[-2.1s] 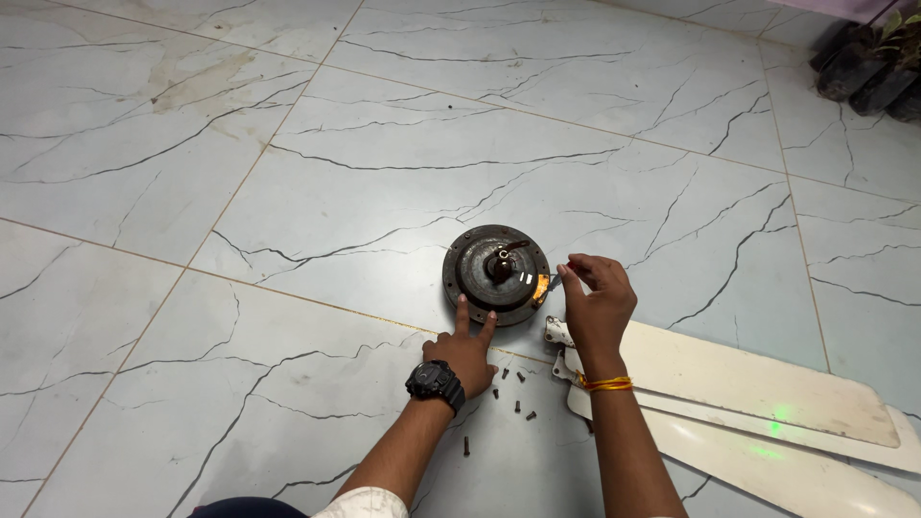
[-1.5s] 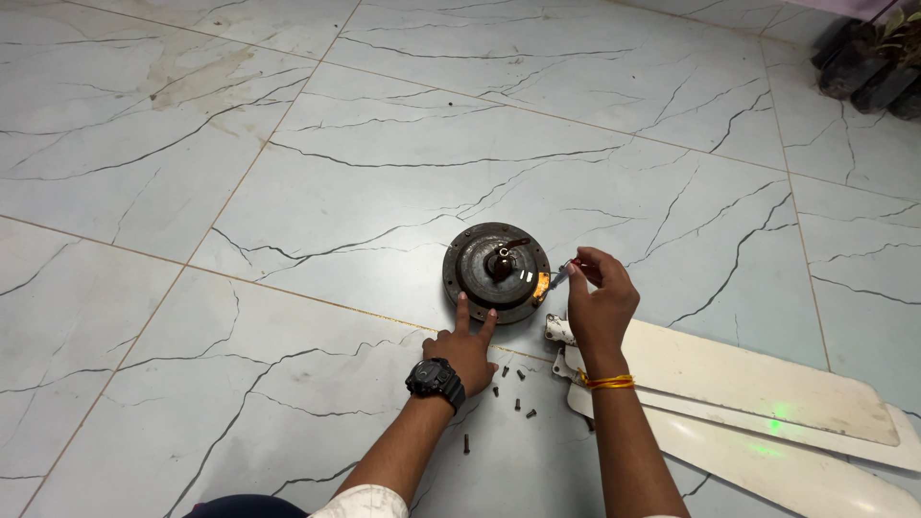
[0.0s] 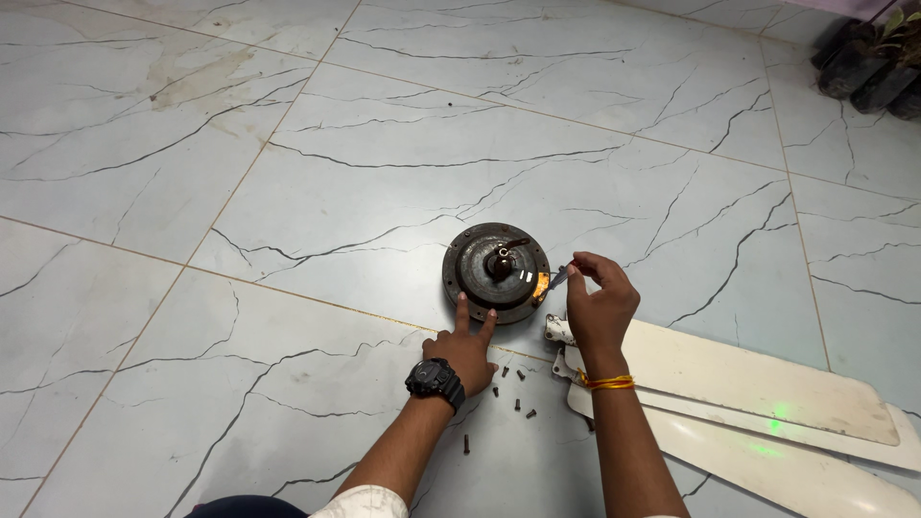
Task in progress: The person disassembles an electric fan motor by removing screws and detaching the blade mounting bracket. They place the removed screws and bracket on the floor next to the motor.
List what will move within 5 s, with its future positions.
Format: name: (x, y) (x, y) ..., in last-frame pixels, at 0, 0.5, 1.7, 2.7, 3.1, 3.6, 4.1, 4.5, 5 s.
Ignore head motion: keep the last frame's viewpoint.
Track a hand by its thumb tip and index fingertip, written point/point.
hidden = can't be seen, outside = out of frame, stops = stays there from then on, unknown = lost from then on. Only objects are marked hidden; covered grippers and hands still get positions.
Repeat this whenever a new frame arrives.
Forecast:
small red-capped screwdriver: (560, 275) (560, 275) (556, 274) (554, 275) (577, 289) hidden hidden hidden hidden
small dark screw: hidden hidden hidden hidden (536, 298) (536, 297) (537, 296) (541, 293) (530, 337)
right hand: (572, 265)/(577, 254) (569, 265)/(576, 254) (564, 265)/(571, 253) (561, 265)/(567, 247) (600, 265)/(587, 257) (530, 296)/(547, 302) (531, 302)/(542, 298) (544, 295)/(546, 293) (521, 353)/(520, 352)

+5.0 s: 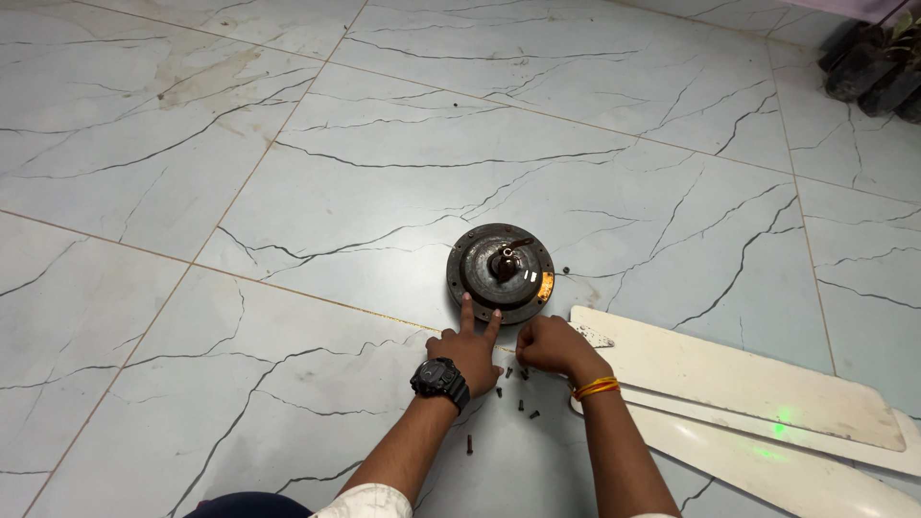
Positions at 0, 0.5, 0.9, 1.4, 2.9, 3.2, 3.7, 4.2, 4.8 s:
small dark screw: (534, 338) (522, 384) stops
left hand: (499, 375)/(498, 312) (499, 371)/(494, 311) (495, 365)/(480, 303) (493, 365)/(471, 298) (500, 371)/(495, 311) stops
right hand: (525, 355)/(523, 353) (535, 343)/(542, 345) (541, 330)/(548, 324) (539, 325)/(551, 282) (587, 270)/(599, 263) (586, 269)/(596, 264) (578, 271)/(589, 256) (574, 271)/(579, 250) (569, 268)/(577, 256)

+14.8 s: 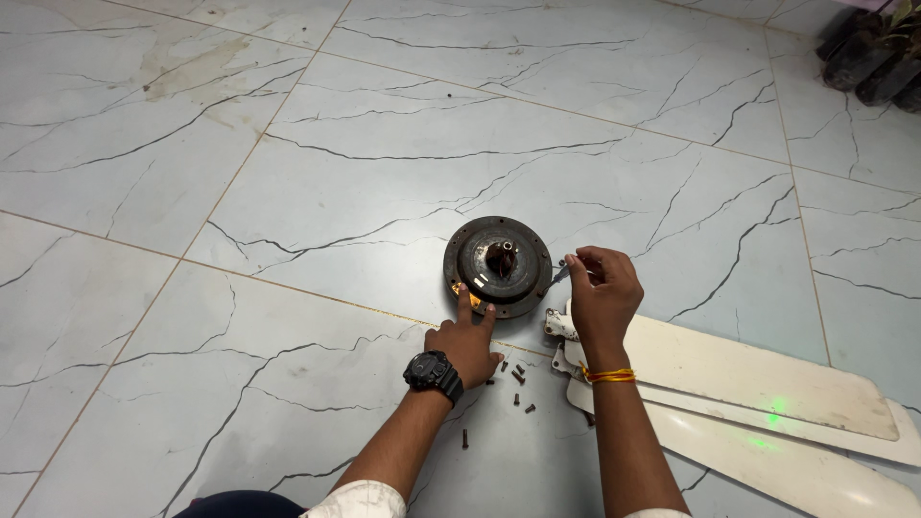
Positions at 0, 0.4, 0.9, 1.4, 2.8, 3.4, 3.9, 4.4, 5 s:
small dark screw: hidden hidden hidden hidden (545, 287) (542, 289) (541, 286) (544, 283) (514, 361)
right hand: (572, 255)/(579, 252) (571, 258)/(578, 252) (566, 260)/(578, 250) (569, 259)/(576, 247) (547, 285)/(560, 283) (545, 289)/(546, 286) (542, 290)/(547, 284) (547, 286)/(549, 282) (522, 363)/(516, 362)

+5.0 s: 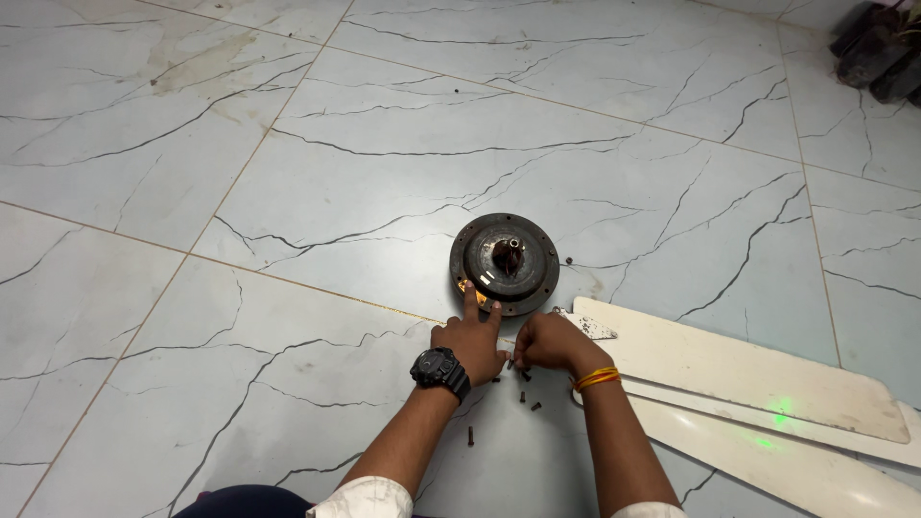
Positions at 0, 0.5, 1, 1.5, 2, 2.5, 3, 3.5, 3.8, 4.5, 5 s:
small red-capped screwdriver: hidden hidden (563, 365) (564, 356) (564, 292) (567, 264) (565, 264) stops
left hand: (504, 361)/(498, 304) (504, 359)/(497, 302) (501, 348)/(482, 297) (500, 351)/(482, 289) (510, 364)/(504, 304) (505, 368)/(509, 311) stops
right hand: (527, 364)/(521, 363) (526, 365)/(524, 361) (518, 341)/(529, 334) (533, 327)/(526, 325) (570, 268)/(576, 255) (560, 266)/(568, 256) (560, 268)/(566, 254) (559, 270)/(563, 252) (560, 269)/(566, 250) (552, 264)/(560, 249) (555, 264)/(558, 252)

